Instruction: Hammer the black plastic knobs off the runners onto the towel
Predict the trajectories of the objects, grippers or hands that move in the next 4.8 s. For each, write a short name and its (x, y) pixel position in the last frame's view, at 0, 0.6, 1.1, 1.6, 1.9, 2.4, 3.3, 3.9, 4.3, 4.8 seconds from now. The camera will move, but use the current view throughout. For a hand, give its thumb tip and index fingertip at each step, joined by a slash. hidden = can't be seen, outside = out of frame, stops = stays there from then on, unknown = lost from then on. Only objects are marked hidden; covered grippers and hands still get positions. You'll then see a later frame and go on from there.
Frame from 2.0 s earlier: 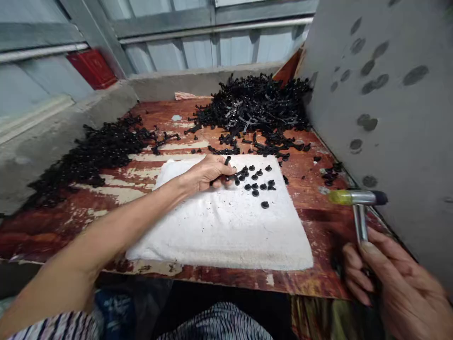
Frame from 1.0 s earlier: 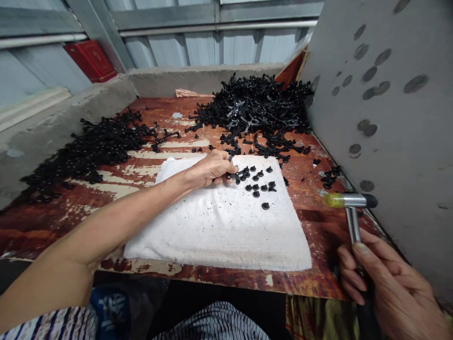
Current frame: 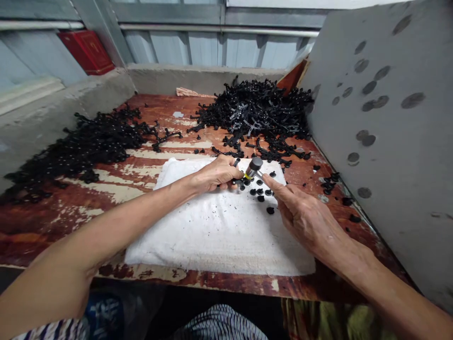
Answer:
small mallet with yellow and black tips: (265, 181) (263, 182) (262, 180) (319, 199) (323, 206) (326, 205) stops
black plastic branched runner: (236, 178) (234, 178) (233, 179) (234, 182) (228, 187) (225, 191) (229, 199) (236, 195) stops
left hand: (242, 177)/(240, 172) (237, 177)/(237, 173) (239, 179)/(237, 178) (237, 189)/(228, 181) (238, 186)/(231, 185) (237, 188)/(244, 172) (235, 195)/(240, 182) (244, 192)/(246, 179) stops
right hand: (283, 198)/(266, 177) (289, 198)/(269, 172) (283, 198)/(264, 176) (318, 204)/(313, 191) (322, 205)/(318, 198) (325, 210)/(315, 198) stops

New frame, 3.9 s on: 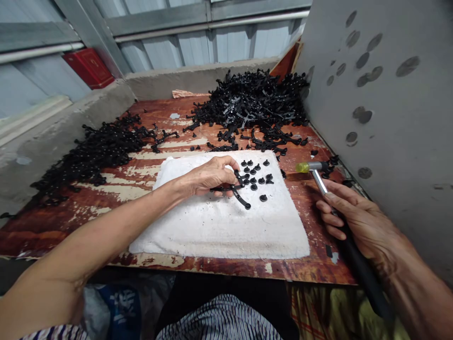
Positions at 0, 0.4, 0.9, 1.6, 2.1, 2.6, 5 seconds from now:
small mallet with yellow and black tips: (323, 190) (324, 190) (324, 190) (312, 189) (280, 175) hidden hidden
left hand: (238, 183)/(239, 170) (237, 183)/(239, 171) (238, 183)/(239, 171) (237, 182)/(241, 172) (236, 182)/(240, 172) (235, 183)/(240, 172) (250, 184)/(242, 190)
right hand: (317, 192)/(312, 184) (318, 193)/(313, 185) (319, 194)/(313, 185) (309, 196)/(303, 178) (287, 192)/(273, 165) unknown

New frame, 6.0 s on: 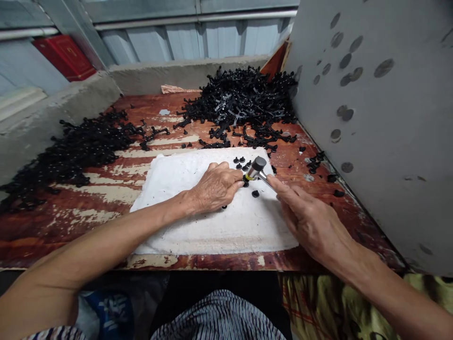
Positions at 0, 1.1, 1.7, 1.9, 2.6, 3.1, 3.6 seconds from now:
small mallet with yellow and black tips: (270, 183) (306, 194) (307, 194) (307, 193) (307, 194) (306, 200) (282, 196)
black plastic branched runner: (231, 189) (225, 191) (241, 187) stops
left hand: (240, 183)/(235, 188) (232, 197)/(228, 198) (249, 191)/(238, 196) (249, 191)/(238, 195) (249, 192)/(237, 196) (247, 192)/(237, 194) (245, 192)/(237, 195)
right hand: (292, 201)/(274, 176) (311, 200)/(301, 183) (312, 200)/(300, 182) (313, 200)/(301, 182) (312, 201)/(299, 182) (313, 216)/(301, 185) (303, 221)/(286, 191)

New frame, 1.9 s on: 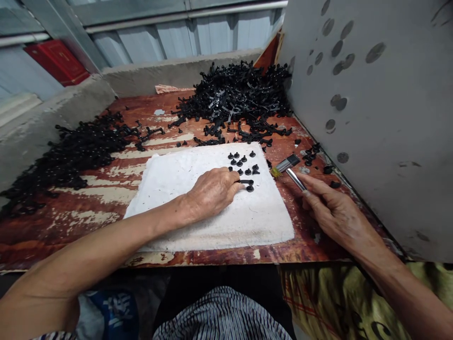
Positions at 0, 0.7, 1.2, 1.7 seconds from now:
small mallet with yellow and black tips: (301, 185) (301, 185) (296, 191) (273, 188)
right hand: (306, 192)/(295, 174) (305, 192)/(293, 174) (303, 206)/(290, 176) (295, 212)/(276, 182)

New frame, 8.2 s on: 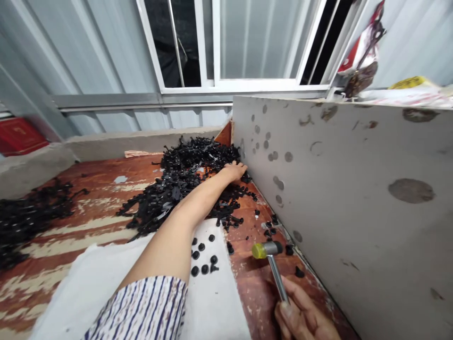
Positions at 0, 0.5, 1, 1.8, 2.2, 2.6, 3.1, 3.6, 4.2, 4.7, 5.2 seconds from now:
small mallet with yellow and black tips: hidden hidden (283, 293) (282, 294) (282, 293) (282, 298) (278, 303) (275, 311) (273, 307) (274, 304) (276, 302)
black plastic branched runner: hidden hidden hidden hidden hidden hidden hidden (153, 279) (163, 282) (151, 304) (160, 300)
heap of black plastic runners: (185, 184) (193, 189) (191, 184) (182, 188) (183, 190) (184, 193) (172, 200) stops
left hand: (235, 181)/(245, 171) (207, 171)/(207, 164) (225, 190)/(226, 184) (225, 215)/(231, 195) unknown

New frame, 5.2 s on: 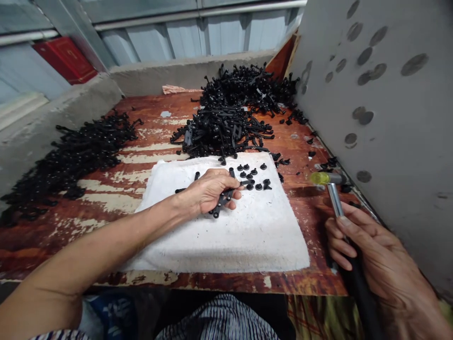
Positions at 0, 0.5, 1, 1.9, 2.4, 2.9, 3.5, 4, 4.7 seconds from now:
small mallet with yellow and black tips: (338, 210) (337, 209) (337, 210) (296, 202) (298, 184) (310, 188) (323, 191) (317, 206) (316, 207)
black plastic branched runner: (226, 195) (225, 195) (225, 194) (225, 194) (226, 195) (226, 196) (234, 196) (241, 201) (244, 199)
left hand: (241, 185)/(234, 182) (240, 185)/(231, 181) (240, 184)/(232, 182) (238, 186)/(233, 179) (238, 186)/(233, 179) (238, 188)/(233, 181) (248, 189)/(245, 196) (260, 193)/(250, 206) (261, 193)/(251, 207)
right hand: (332, 215)/(324, 207) (331, 216)/(325, 205) (333, 218)/(325, 207) (304, 220)/(294, 186) (304, 209)/(288, 174) unknown

